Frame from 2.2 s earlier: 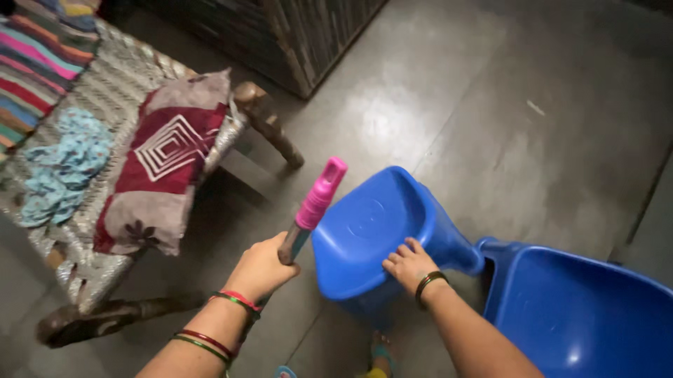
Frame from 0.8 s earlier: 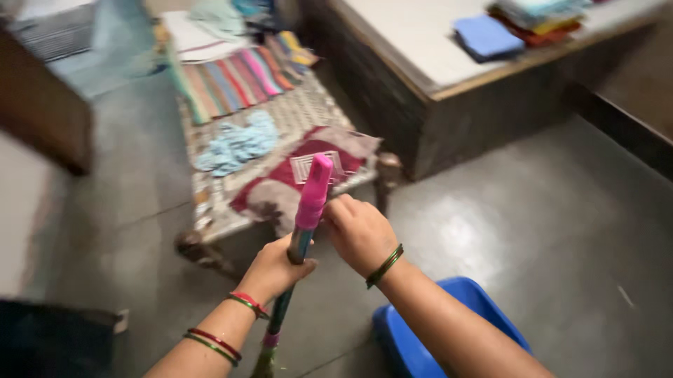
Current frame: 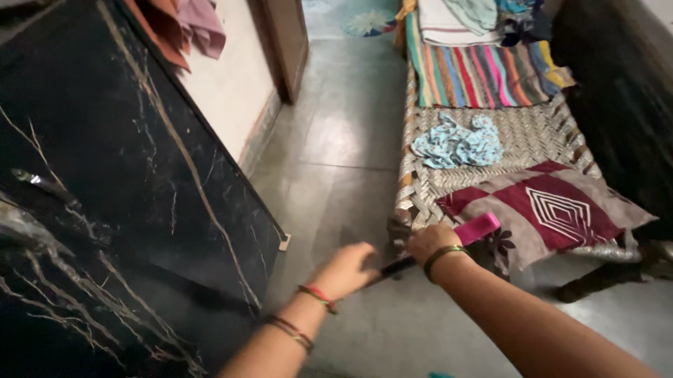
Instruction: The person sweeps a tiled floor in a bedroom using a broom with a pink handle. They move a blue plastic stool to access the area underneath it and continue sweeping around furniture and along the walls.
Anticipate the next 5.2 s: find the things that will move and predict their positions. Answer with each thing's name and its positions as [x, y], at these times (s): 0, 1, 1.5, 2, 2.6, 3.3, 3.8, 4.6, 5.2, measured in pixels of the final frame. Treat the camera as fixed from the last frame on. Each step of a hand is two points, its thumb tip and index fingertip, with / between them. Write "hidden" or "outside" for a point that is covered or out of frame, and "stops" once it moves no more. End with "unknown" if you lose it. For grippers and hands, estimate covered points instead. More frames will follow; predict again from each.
broom with pink handle: [387, 271] [366, 184] [371, 158] [401, 152] [346, 159] [318, 156] [302, 113] [283, 94] [273, 116]
left hand: [378, 272]/[376, 251] [294, 139]/[292, 137] [306, 127]/[306, 125] [298, 106]/[297, 105] [259, 104]/[259, 103] [239, 94]/[239, 96] [236, 82]/[235, 84] [235, 73]/[234, 73] [238, 64]/[237, 66]
right hand: [421, 253]/[423, 252] [389, 175]/[391, 173] [410, 156]/[401, 153] [425, 149]/[432, 151] [373, 153]/[372, 149] [350, 141]/[346, 143] [323, 108]/[323, 106] [305, 76]/[300, 79] [293, 105]/[289, 108]

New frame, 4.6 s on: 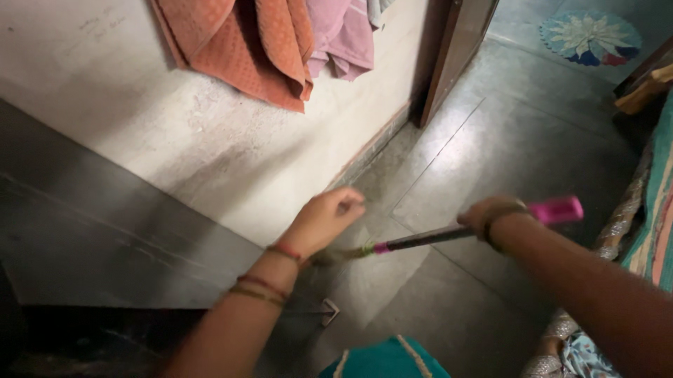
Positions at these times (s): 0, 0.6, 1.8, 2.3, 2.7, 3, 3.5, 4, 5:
broom with pink handle: [426, 237] [391, 245] [415, 243] [429, 236] [460, 260] [491, 263] [461, 238] [468, 223] [621, 218]
left hand: [362, 211]/[360, 201] [377, 191]/[373, 183] [352, 190]/[351, 185] [347, 188]/[345, 182] [332, 185]/[332, 181] [389, 188]/[388, 183] [424, 150]/[424, 148] [464, 143]/[465, 142] [615, 138]/[609, 135]
right hand: [486, 239]/[471, 227] [432, 252]/[423, 243] [455, 254]/[454, 241] [450, 256]/[460, 252] [504, 282]/[505, 269] [527, 288]/[535, 277] [520, 267]/[512, 253] [511, 257]/[515, 243] outside

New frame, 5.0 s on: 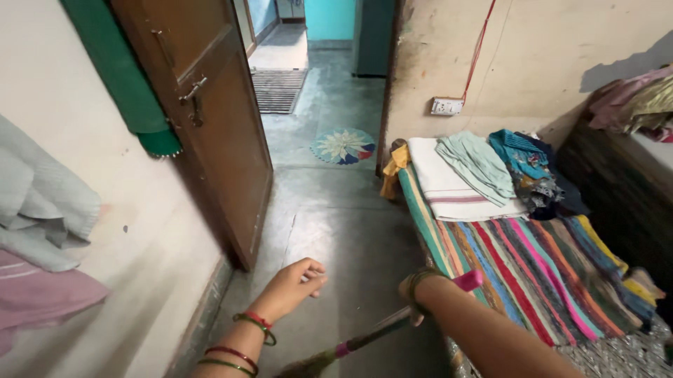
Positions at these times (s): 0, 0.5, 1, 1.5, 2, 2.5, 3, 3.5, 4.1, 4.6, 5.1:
broom with pink handle: [379, 331] [375, 256] [344, 213] [340, 181] [352, 169] [352, 168] [328, 169] [287, 222] [299, 238] [230, 293] [231, 295]
left hand: [323, 282]/[323, 275] [341, 242]/[339, 238] [315, 181]/[314, 180] [304, 161]/[304, 162] [314, 150]/[314, 153] [306, 151]/[306, 154] [275, 158]/[275, 161] [236, 181]/[237, 184] [203, 232]/[205, 236] [159, 225]/[164, 228] [110, 250]/[121, 250]
right hand: [420, 328]/[419, 304] [421, 252]/[417, 235] [377, 202]/[379, 193] [367, 172]/[368, 165] [373, 159]/[373, 153] [375, 154]/[373, 147] [353, 157]/[357, 154] [318, 214]/[317, 211] [323, 237]/[329, 234] [264, 279]/[269, 272] [246, 310]/[262, 304]

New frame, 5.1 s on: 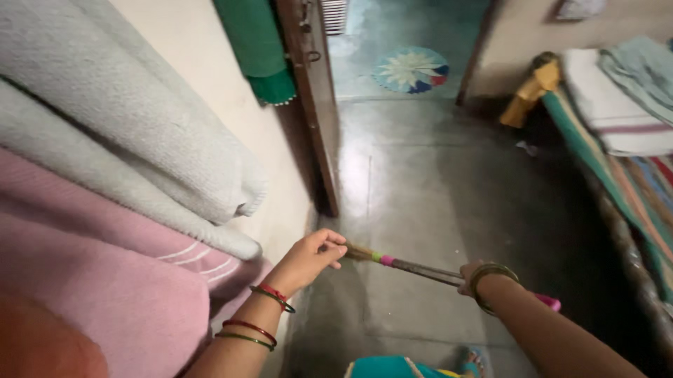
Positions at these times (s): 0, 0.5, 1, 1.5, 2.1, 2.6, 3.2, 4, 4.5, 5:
broom with pink handle: [429, 272] [438, 365] [494, 354] outside outside outside outside outside outside outside
left hand: [342, 249]/[343, 244] [385, 286]/[384, 278] [409, 333]/[406, 320] [472, 355]/[465, 339] [506, 313]/[502, 300] [483, 336]/[489, 331] outside outside outside outside
right hand: [460, 292]/[468, 282] outside/[493, 365] outside/[548, 374] outside outside outside outside outside outside outside

